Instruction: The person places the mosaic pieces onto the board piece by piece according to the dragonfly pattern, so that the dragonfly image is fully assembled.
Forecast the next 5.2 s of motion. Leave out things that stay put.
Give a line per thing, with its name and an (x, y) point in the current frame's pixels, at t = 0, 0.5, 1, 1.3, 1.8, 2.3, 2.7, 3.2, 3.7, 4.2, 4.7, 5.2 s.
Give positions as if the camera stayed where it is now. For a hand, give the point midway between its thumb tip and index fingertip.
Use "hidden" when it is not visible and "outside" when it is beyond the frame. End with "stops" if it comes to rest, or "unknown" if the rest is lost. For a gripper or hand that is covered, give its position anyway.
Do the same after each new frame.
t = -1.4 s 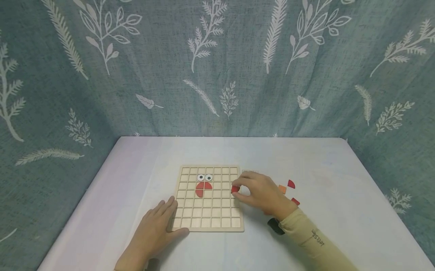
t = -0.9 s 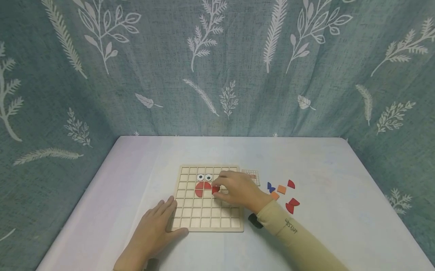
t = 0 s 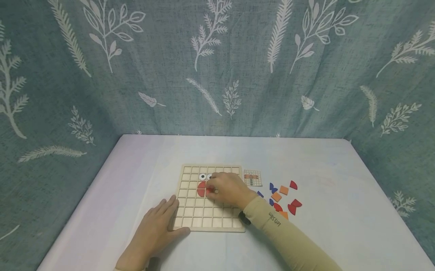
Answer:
orange square mosaic piece: (284, 190) (284, 190) (284, 190) (284, 190) (284, 190) (283, 190) (283, 189) (264, 174) (236, 168) (218, 179) (218, 184) (218, 185)
right hand: (203, 191) (202, 193) (206, 188) (228, 180) (267, 180) (277, 190) (276, 190) (257, 175) (230, 168) (212, 179) (211, 185) (211, 185)

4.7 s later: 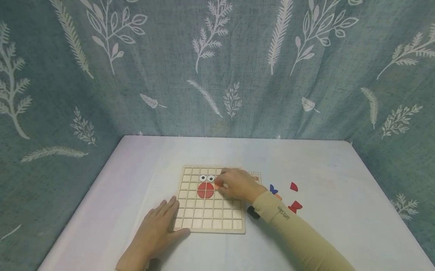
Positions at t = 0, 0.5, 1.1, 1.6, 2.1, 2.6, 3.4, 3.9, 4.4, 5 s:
orange square mosaic piece: (277, 199) (277, 199) (277, 199) (277, 199) (277, 199) (276, 200) (278, 199) (268, 189) (244, 181) (223, 188)
right hand: (212, 186) (212, 186) (220, 180) (250, 174) (270, 194) (270, 199) (270, 199) (262, 190) (238, 181) (218, 188)

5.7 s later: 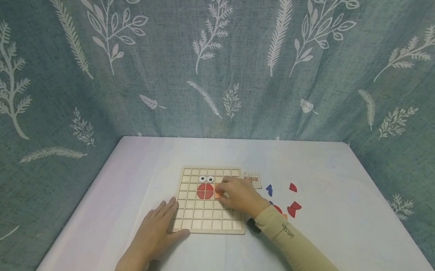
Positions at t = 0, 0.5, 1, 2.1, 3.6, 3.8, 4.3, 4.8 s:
orange square mosaic piece: (285, 216) (285, 216) (285, 216) (285, 216) (283, 218) (284, 216) (280, 208) (257, 194)
right hand: (213, 194) (213, 195) (224, 188) (275, 208) (275, 218) (276, 216) (273, 208) (252, 194)

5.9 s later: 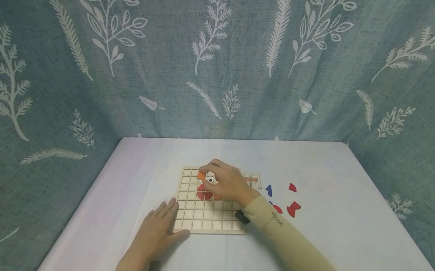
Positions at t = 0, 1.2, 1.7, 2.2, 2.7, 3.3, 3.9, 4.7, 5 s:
orange square mosaic piece: (201, 175) (193, 187) stops
right hand: (197, 176) (187, 188) (188, 188) (187, 188) (189, 188) (189, 186) (222, 178) (263, 186) (264, 195)

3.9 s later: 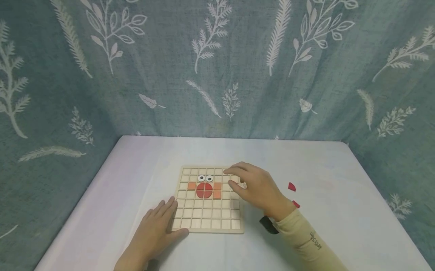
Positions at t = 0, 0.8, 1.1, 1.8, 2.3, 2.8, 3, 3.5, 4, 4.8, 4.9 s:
orange square mosaic piece: (269, 211) (269, 211) (269, 211) (268, 213) (268, 213) (268, 214) (268, 215) (269, 218) (253, 208) (207, 189) (201, 190)
right hand: (221, 177) (262, 185) (263, 194) (261, 212) (260, 212) (260, 215) (259, 216) (260, 218) (247, 208) (201, 189) (196, 188)

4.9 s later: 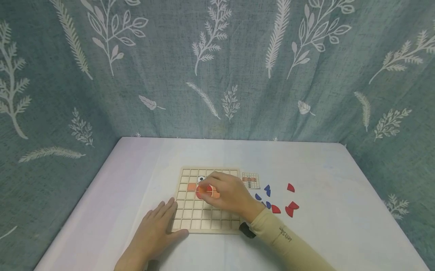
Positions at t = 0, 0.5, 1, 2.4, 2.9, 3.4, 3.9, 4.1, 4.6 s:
orange square mosaic piece: (201, 191) (191, 191) (190, 193) stops
right hand: (196, 189) (184, 188) (183, 190) (185, 197) (197, 190) (236, 181) (277, 181) (283, 184) (282, 190)

